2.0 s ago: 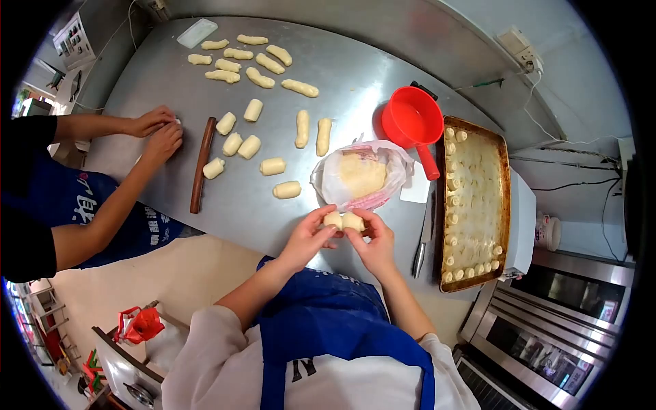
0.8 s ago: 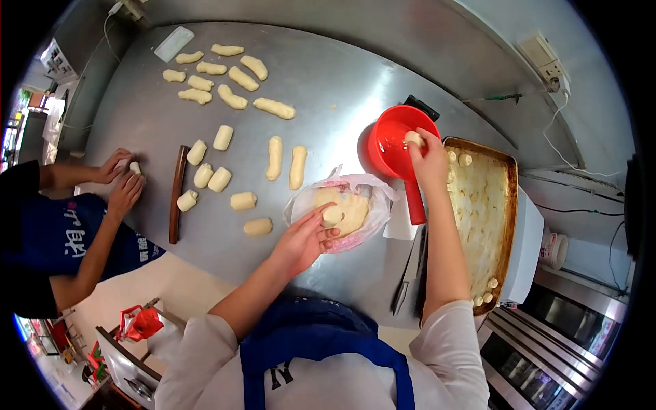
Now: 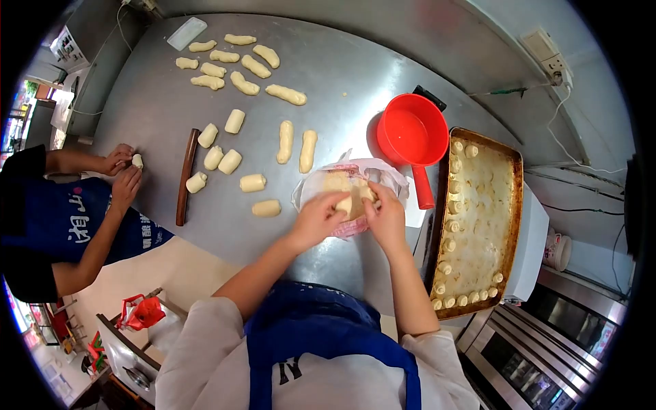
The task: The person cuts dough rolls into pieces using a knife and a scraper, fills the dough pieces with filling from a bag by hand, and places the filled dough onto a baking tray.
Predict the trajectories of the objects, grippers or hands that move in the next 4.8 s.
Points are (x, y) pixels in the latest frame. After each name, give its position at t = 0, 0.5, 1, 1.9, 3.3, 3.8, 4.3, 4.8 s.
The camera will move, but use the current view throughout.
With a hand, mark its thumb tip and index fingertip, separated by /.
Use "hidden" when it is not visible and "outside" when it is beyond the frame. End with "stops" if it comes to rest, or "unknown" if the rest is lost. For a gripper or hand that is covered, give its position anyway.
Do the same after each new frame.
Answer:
short dough roll half: (343, 205) (346, 213) (349, 221) (319, 278) (462, 289) (459, 287) (456, 287) (453, 287)
short dough roll half: (367, 194) (378, 212) (389, 232) (359, 193) (475, 291) (468, 287) stops
left hand: (342, 212)/(345, 193) (333, 197)/(339, 183) (339, 216)/(355, 214) (311, 282)/(318, 271) (459, 295)/(469, 288) (455, 294)/(463, 285) (405, 296)/(418, 281) (270, 229)/(262, 205)
right hand: (367, 200)/(370, 185) (352, 185)/(352, 177) (401, 235)/(388, 221) (359, 198)/(360, 182) (472, 292)/(483, 284) (463, 290)/(473, 282) (459, 292)/(468, 281) (391, 286)/(413, 272)

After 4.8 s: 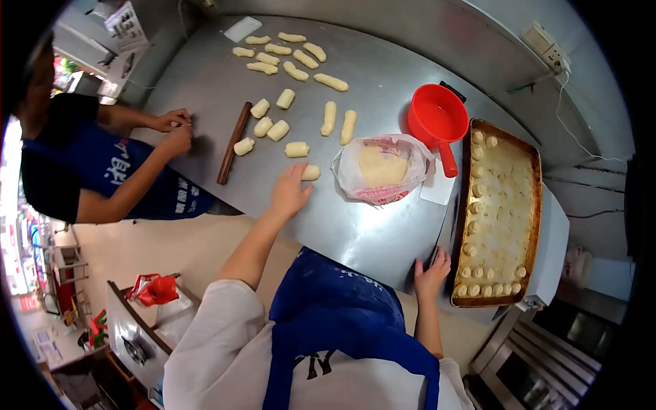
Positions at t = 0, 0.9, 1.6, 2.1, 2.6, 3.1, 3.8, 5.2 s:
pale dough roll piece: (309, 172) (307, 175) (305, 174) (304, 175) (309, 174) (310, 174) (309, 174) (368, 224)
steel knife: (442, 234) (351, 200) (309, 189) (314, 191) (431, 234) (424, 246) stops
white plastic dough scraper: (438, 184) (438, 184) (438, 184) (438, 184) (438, 184) (433, 188) (395, 209) (451, 204)
left hand: (309, 186)/(305, 162) (306, 185)/(306, 166) (302, 183)/(302, 166) (303, 184)/(303, 164) (311, 186)/(309, 159) (309, 186)/(309, 163) (309, 185)/(309, 162) (372, 231)/(376, 208)
right hand: (418, 261)/(440, 246) (352, 243)/(358, 228) (311, 226)/(315, 217) (315, 225)/(322, 218) (410, 260)/(427, 251) (433, 175)/(454, 167) (398, 215)/(402, 211) (382, 227)/(385, 211)

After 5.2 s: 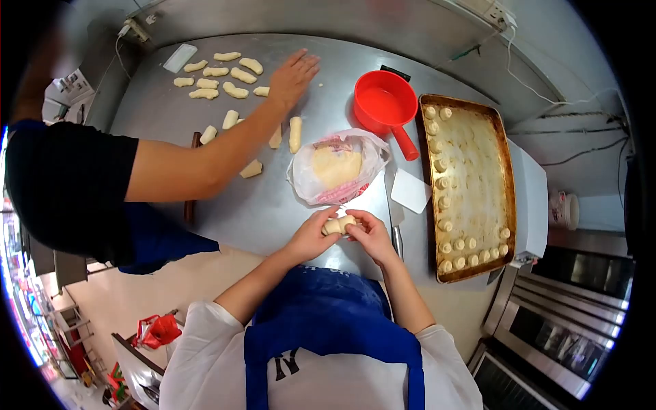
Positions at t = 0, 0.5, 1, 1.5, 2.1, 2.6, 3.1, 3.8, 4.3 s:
pale dough roll piece: (332, 227) (318, 212) (330, 151) (306, 185) (318, 169) (327, 157) (329, 169) (444, 218) (492, 239)
short dough roll half: (347, 222) (365, 197) (405, 213) (379, 180) (367, 165) (358, 154) (360, 163) (478, 239) (501, 238)
left hand: (337, 232)/(337, 209) (326, 219)/(324, 204) (335, 154)/(333, 145) (310, 189)/(305, 176) (330, 163)/(332, 152) (320, 154)/(329, 153) (319, 164)/(332, 163) (447, 217)/(446, 206) (490, 245)/(495, 238)
right hand: (346, 227)/(346, 210) (360, 203)/(365, 187) (400, 216)/(408, 203) (374, 185)/(379, 171) (348, 159)/(344, 147) (366, 150)/(357, 151) (373, 159)/(358, 159) (482, 240)/(478, 232) (499, 239)/(507, 232)

